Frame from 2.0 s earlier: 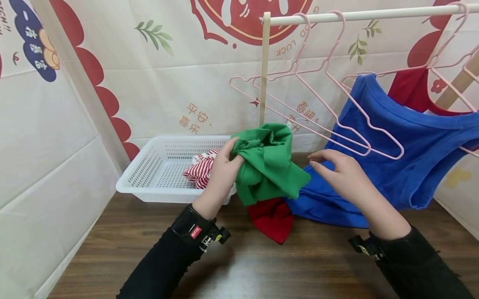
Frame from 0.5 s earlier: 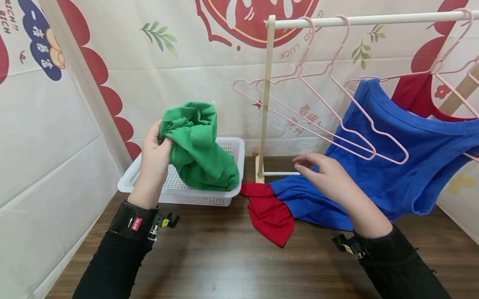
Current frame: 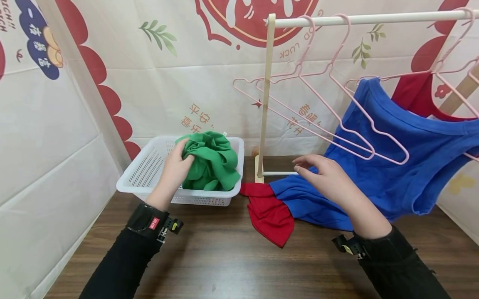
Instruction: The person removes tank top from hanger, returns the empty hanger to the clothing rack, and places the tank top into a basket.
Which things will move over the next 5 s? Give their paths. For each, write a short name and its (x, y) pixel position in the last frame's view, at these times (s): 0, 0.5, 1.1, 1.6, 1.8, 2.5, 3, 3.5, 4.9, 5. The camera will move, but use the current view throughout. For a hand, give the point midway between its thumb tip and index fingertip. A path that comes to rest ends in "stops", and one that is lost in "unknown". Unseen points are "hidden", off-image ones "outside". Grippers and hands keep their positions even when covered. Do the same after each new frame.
green tank top: (210, 161) (217, 163) (217, 163) (201, 165) stops
blue tank top: (393, 162) (393, 162) (393, 162) (393, 162) (393, 162) (393, 162) (393, 162) (393, 162) (384, 163) (382, 163)
left hand: (201, 144) (225, 162) (230, 166) (251, 159) (260, 157) (268, 156) (265, 152) (267, 151) (271, 156) (271, 156)
right hand: (302, 165) (300, 167) (291, 170) (289, 171) (291, 172) (297, 172) (320, 163) (383, 136) outside (478, 136)

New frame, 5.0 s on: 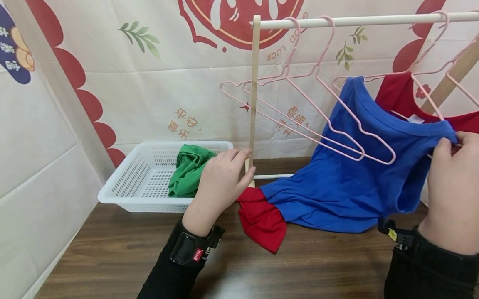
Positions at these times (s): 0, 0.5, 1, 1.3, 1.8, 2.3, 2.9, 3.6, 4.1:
blue tank top: (370, 164) (361, 167) (354, 169) (347, 165) (344, 159) (346, 157) (341, 169) (332, 184) (325, 193)
pink hanger: (407, 93) (400, 93) (388, 94) (380, 87) (385, 83) (396, 91) (385, 112) (356, 141) (344, 155)
left hand: (260, 159) (259, 161) (259, 163) (259, 164) (258, 163) (261, 165) (252, 163) (262, 171) (267, 172)
right hand: (460, 135) (449, 139) (441, 136) (431, 135) (439, 132) (444, 148) (442, 164) (419, 178) (409, 189)

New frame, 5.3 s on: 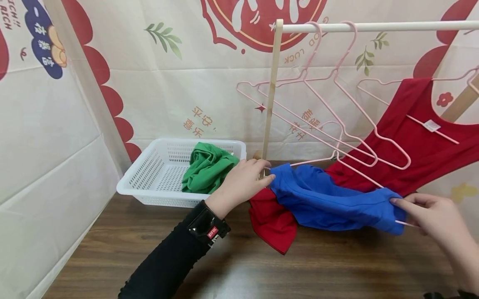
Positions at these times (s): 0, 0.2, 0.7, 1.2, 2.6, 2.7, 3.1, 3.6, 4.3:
blue tank top: (334, 202) (330, 203) (323, 203) (314, 204) (311, 198) (311, 197) (318, 192) stops
pink hanger: (336, 176) (330, 180) (318, 180) (308, 180) (303, 162) (304, 160) (305, 151) (309, 149) (325, 157)
left hand: (280, 173) (276, 178) (267, 186) (258, 190) (251, 169) (249, 166) (246, 159) (251, 158) (263, 162)
right hand: (402, 204) (398, 203) (387, 200) (375, 198) (379, 177) (383, 174) (389, 161) (381, 151) (365, 149)

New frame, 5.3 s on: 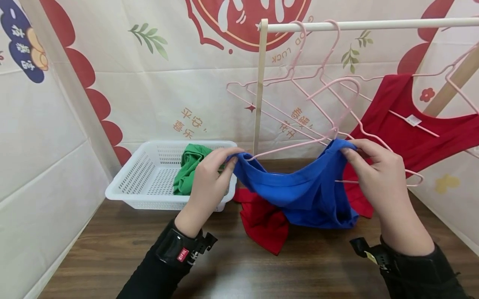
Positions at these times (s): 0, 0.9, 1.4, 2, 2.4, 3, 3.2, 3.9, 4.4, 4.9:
pink hanger: (328, 158) (342, 153) (329, 154) (324, 157) (320, 159) (309, 157) (303, 155) (291, 153) (276, 149) (256, 147)
left hand: (248, 155) (228, 149) (242, 149) (249, 150) (250, 161) (235, 153) (229, 152) (216, 155) (201, 153) (186, 150)
right hand: (351, 145) (367, 142) (356, 143) (351, 144) (344, 144) (343, 150) (345, 152) (347, 158) (352, 157) (354, 157)

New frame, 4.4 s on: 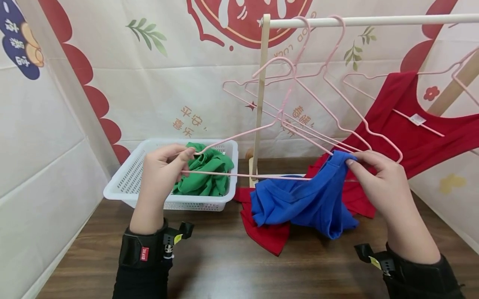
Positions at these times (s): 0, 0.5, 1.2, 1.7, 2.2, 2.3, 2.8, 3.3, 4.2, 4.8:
blue tank top: (308, 199) (308, 199) (306, 202) (304, 209) stops
pink hanger: (278, 149) (257, 147) (247, 143) (247, 142) (254, 151) (257, 151) (270, 160) (278, 162) (279, 152) (287, 150)
left hand: (201, 152) (185, 150) (178, 148) (178, 148) (184, 151) (186, 152) (199, 156) (199, 157) (192, 152) (196, 149)
right hand: (356, 157) (357, 157) (353, 165) (348, 170) (342, 166) (340, 166) (329, 173) (331, 175) (349, 172) (364, 168)

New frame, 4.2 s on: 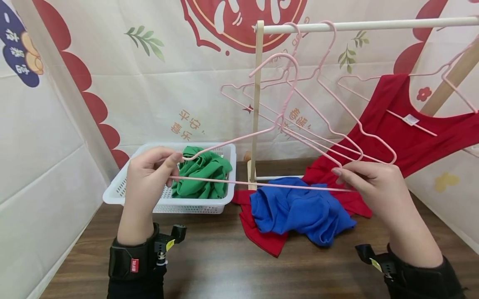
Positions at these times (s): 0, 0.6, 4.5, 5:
left hand: (189, 156) (193, 153) (257, 179) (258, 179)
right hand: (344, 173) (359, 169) unknown

